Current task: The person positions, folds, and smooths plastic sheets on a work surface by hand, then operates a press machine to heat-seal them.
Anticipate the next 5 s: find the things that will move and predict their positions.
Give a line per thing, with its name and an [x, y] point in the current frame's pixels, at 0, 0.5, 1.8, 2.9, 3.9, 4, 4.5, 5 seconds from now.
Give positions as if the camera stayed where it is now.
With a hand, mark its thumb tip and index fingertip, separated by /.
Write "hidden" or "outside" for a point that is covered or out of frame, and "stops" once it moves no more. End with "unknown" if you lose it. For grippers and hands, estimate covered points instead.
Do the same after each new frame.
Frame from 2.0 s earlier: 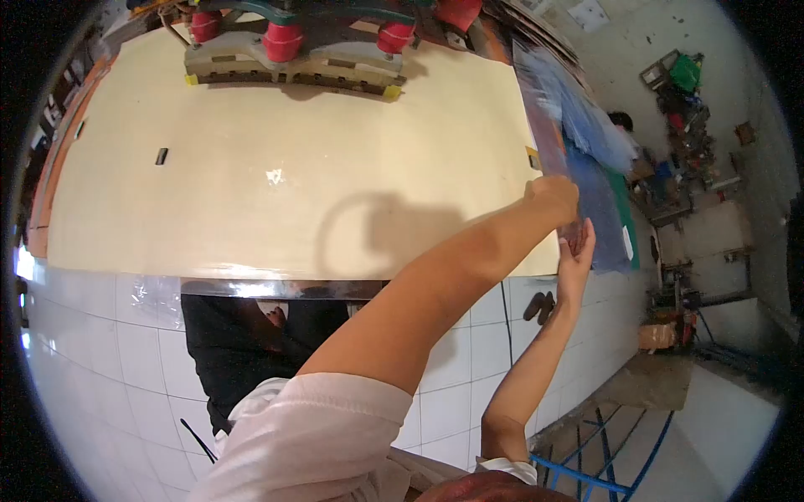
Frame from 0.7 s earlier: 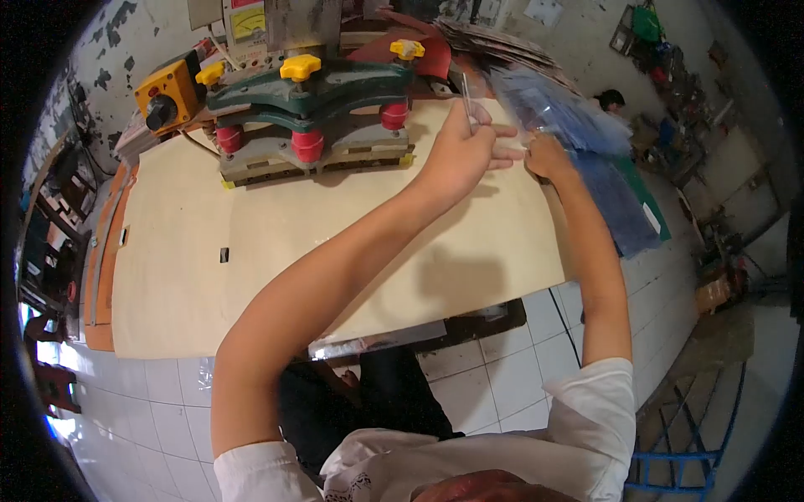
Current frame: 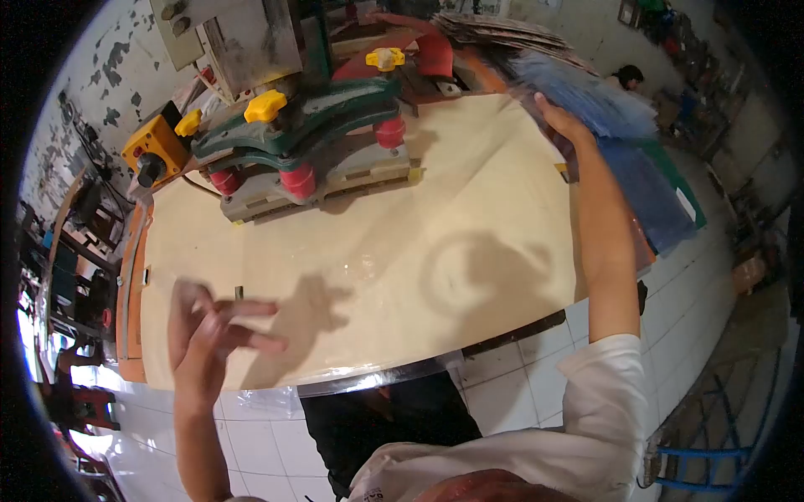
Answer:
clear plastic sheet: [383, 205] [335, 222] [220, 287] [201, 392] [310, 336] [303, 309] [331, 250] [344, 246]
left hand: [209, 312]/[208, 300] [93, 403]/[96, 386] [125, 376]/[129, 367] [67, 415]/[66, 401] [122, 327]/[128, 339] [127, 311]/[132, 325] [137, 271]/[142, 284] [144, 270]/[141, 277]
right hand: [533, 97]/[545, 99] [532, 98]/[546, 103] [496, 7]/outside [470, 229]/[458, 221] [624, 203]/[621, 200] [607, 196]/[603, 198] [566, 175]/[567, 173] [563, 184]/[569, 185]

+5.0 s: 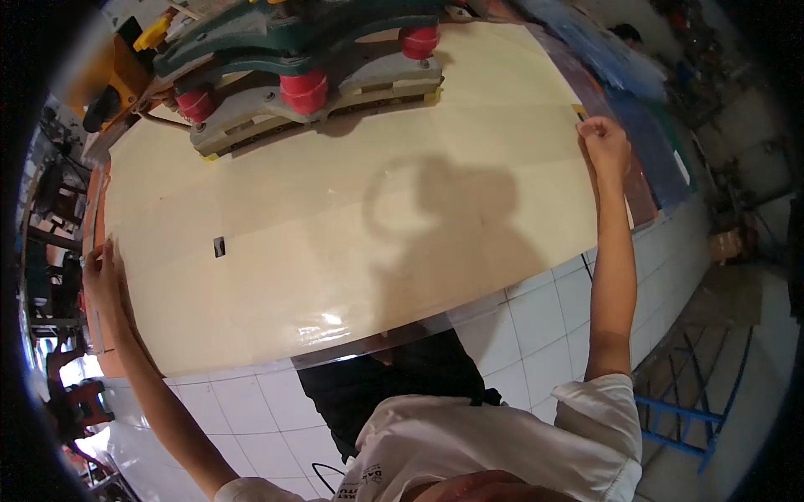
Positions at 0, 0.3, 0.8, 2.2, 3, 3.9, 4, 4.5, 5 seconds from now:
clear plastic sheet: [349, 176] [327, 180] [309, 179] [337, 165] [340, 179] [319, 169] [321, 167] [329, 169] [334, 176]
left hand: [105, 242]/[103, 250] [104, 246]/[104, 250] [105, 245]/[107, 248] [112, 249]/[106, 245] [105, 256]/[101, 255] [163, 193]/[146, 186] [163, 181]/[144, 183] [148, 187]/[123, 202] [148, 191]/[125, 199]
right hand: [582, 126]/[586, 128] [584, 124]/[588, 121] [600, 119]/[599, 116] [588, 121]/[591, 117] [583, 125]/[587, 122] [495, 91]/[509, 74] [483, 90]/[504, 72] [508, 92]/[535, 79] [503, 97]/[534, 86]

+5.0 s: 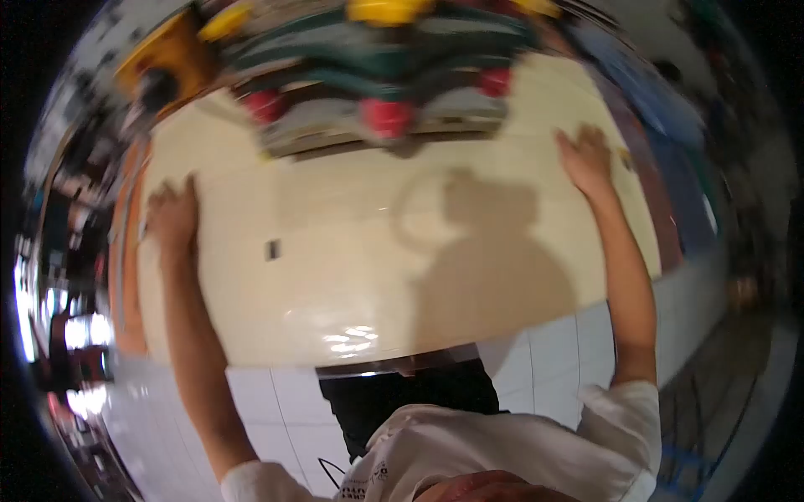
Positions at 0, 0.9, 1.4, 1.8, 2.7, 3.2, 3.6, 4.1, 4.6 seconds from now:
clear plastic sheet: [389, 193] [383, 189] [387, 179] [396, 179] [391, 181] [390, 180] [388, 184] [390, 180] [407, 162]

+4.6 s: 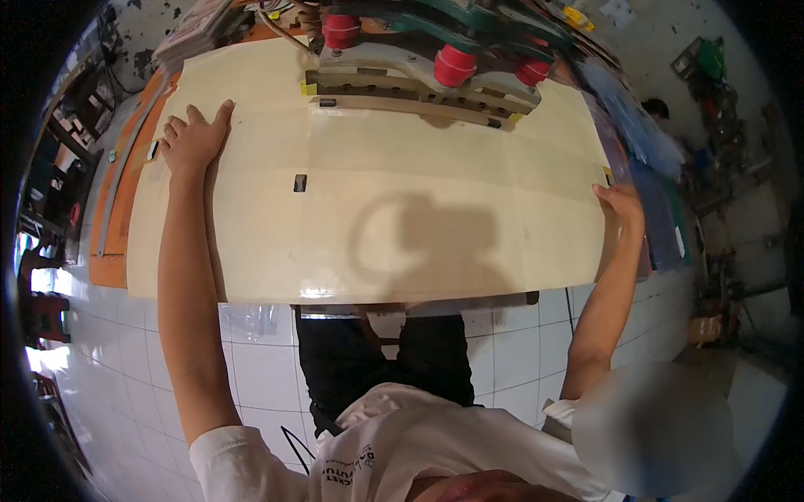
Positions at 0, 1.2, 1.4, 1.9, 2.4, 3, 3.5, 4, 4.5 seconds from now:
right hand: [593, 188]/[603, 198] [709, 234]/[716, 235] [686, 185]/[687, 181] [618, 171]/[619, 162] [606, 170]/[618, 162] [603, 174]/[615, 164] [602, 176]/[618, 167] [549, 141]/[572, 133] [556, 144]/[572, 133]

